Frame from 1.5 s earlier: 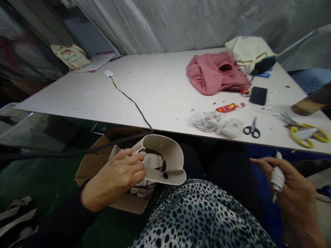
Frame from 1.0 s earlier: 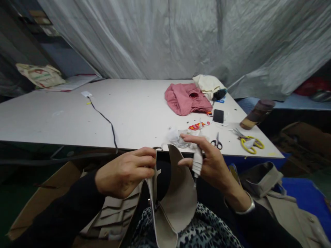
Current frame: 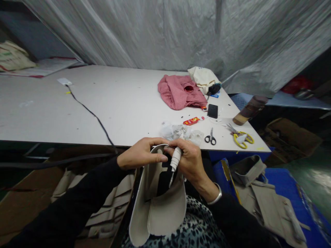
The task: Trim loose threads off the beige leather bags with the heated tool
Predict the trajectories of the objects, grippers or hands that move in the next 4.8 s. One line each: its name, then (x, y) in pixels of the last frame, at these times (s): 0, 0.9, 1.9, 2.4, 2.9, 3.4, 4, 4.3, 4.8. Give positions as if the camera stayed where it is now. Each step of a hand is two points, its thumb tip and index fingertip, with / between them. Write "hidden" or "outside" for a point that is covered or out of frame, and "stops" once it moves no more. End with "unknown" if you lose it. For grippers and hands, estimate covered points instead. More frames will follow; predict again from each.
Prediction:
beige leather bag: (158, 198) (170, 183) (175, 176) (175, 177) (175, 171) (176, 170) (176, 170) (176, 170) (176, 174)
white-wrapped heated tool: (176, 158) (222, 140) (218, 141) (210, 142) (222, 142) (209, 145) (210, 139) (208, 140) (205, 141)
left hand: (169, 160)/(174, 147) (189, 153)/(188, 156) (192, 151)/(189, 152) (192, 153)/(190, 155) (188, 145)/(185, 147) (189, 143)/(184, 145) (189, 143)/(184, 145) (189, 143)/(184, 145) (189, 147)/(186, 149)
right hand: (166, 148)/(167, 148) (209, 137)/(208, 140) (207, 138)/(203, 142) (200, 141)/(197, 148) (210, 137)/(206, 141) (199, 139)/(199, 142) (198, 137)/(195, 142) (196, 138)/(194, 143) (196, 139)/(192, 144)

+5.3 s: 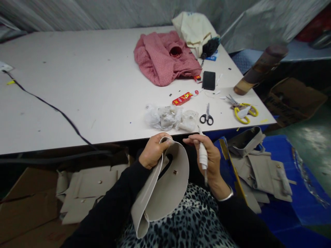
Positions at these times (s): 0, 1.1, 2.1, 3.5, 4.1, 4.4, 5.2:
beige leather bag: (162, 185) (140, 173) (138, 171) (134, 212) (155, 180) (159, 176) (160, 178)
white-wrapped heated tool: (203, 155) (185, 177) (178, 164) (185, 163) (218, 127) (215, 124) (211, 128)
left hand: (176, 142)/(172, 143) (103, 155)/(98, 156) (109, 177)/(104, 180) (172, 163)/(178, 154) (177, 136)/(179, 140) (181, 137)/(181, 140) (183, 141)/(183, 142)
right hand: (193, 143)/(189, 138) (170, 174)/(172, 166) (168, 169)/(174, 160) (170, 157)/(177, 155) (202, 121)/(200, 124) (200, 119)/(199, 123) (196, 126)/(192, 133)

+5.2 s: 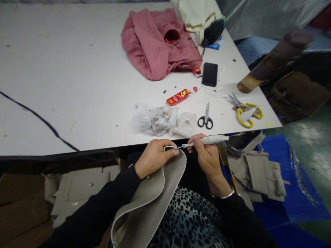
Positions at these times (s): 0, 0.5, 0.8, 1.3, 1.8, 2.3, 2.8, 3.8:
beige leather bag: (149, 200) (153, 200) (151, 198) (149, 199) (150, 201) (150, 201) (149, 205) (143, 238)
white-wrapped heated tool: (211, 140) (204, 141) (224, 140) (207, 133) (213, 139) (204, 141) (201, 173) (180, 187)
left hand: (178, 152)/(178, 152) (180, 158)/(179, 159) (174, 152)/(173, 153) (174, 151)/(171, 151) (174, 153)/(171, 153) (174, 154)/(172, 153) (174, 157)/(171, 156) (169, 180)/(167, 160)
right hand: (193, 136)/(189, 144) (187, 142)/(186, 152) (207, 132)/(200, 137) (191, 130)/(191, 132) (195, 135)/(189, 144) (185, 141)/(182, 148) (176, 167)/(178, 168) (165, 186)/(171, 176)

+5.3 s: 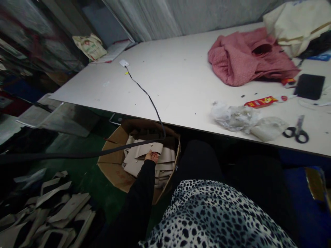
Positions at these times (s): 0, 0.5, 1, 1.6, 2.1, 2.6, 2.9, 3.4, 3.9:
beige leather bag: (147, 149) (145, 149) (147, 147) (196, 169) (207, 148) (210, 146) (213, 151) (218, 188) (208, 174)
white-wrapped heated tool: hidden hidden hidden (230, 179) (232, 164) (235, 162) (246, 162) (260, 162) (257, 149)
left hand: (152, 148)/(154, 149) (153, 138)/(154, 139) (147, 142)/(149, 142) (181, 153)/(182, 152) (206, 148)/(209, 148) (203, 145)/(210, 144) (198, 141)/(205, 142) (235, 152)/(249, 133) (235, 149)/(248, 146)

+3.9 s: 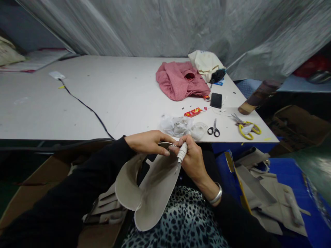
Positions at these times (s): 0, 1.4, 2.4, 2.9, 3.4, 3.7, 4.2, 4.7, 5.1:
beige leather bag: (150, 186) (175, 169) (175, 174) (171, 170) (168, 167) (169, 168) (168, 167) (169, 169) (162, 175)
white-wrapped heated tool: (183, 152) (216, 136) (215, 143) (228, 135) (211, 134) (222, 132) (207, 134) (206, 137) (213, 153)
left hand: (169, 156)/(179, 150) (193, 147)/(192, 150) (192, 149)/(191, 151) (187, 144)/(185, 147) (182, 139)/(181, 142) (183, 141)/(181, 143) (183, 141)/(181, 143) (183, 142)/(181, 144) (178, 140)/(176, 142)
right hand: (171, 147)/(178, 147) (205, 130)/(204, 133) (201, 139)/(199, 146) (213, 129)/(209, 135) (201, 129)/(202, 132) (205, 128)/(202, 133) (192, 133)/(190, 138) (192, 134)/(189, 140) (200, 142)/(194, 138)

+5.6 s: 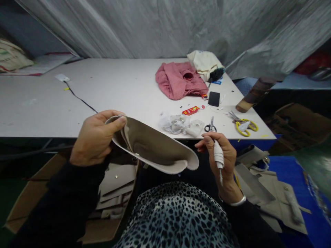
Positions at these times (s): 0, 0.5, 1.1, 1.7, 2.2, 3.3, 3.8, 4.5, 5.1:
beige leather bag: (153, 146) (147, 161) (148, 162) (150, 160) (144, 172) (137, 166) (169, 169) (170, 167) (172, 167)
white-wrapped heated tool: (218, 154) (186, 157) (172, 156) (185, 157) (184, 161) (205, 148) (219, 133) (206, 134) (210, 135)
left hand: (133, 119)/(127, 120) (125, 153)/(124, 153) (126, 164)/(126, 164) (130, 164)/(127, 167) (129, 167)/(125, 168) (163, 129)/(157, 130) (186, 146)/(183, 148) (187, 144)/(186, 146) (189, 145)/(187, 147)
right hand: (203, 137)/(202, 137) (180, 149)/(179, 144) (175, 152)/(171, 150) (176, 152)/(184, 150) (170, 156)/(180, 153) (196, 136)/(192, 132) (208, 128)/(206, 131) (197, 128)/(197, 130) (199, 132)/(195, 139)

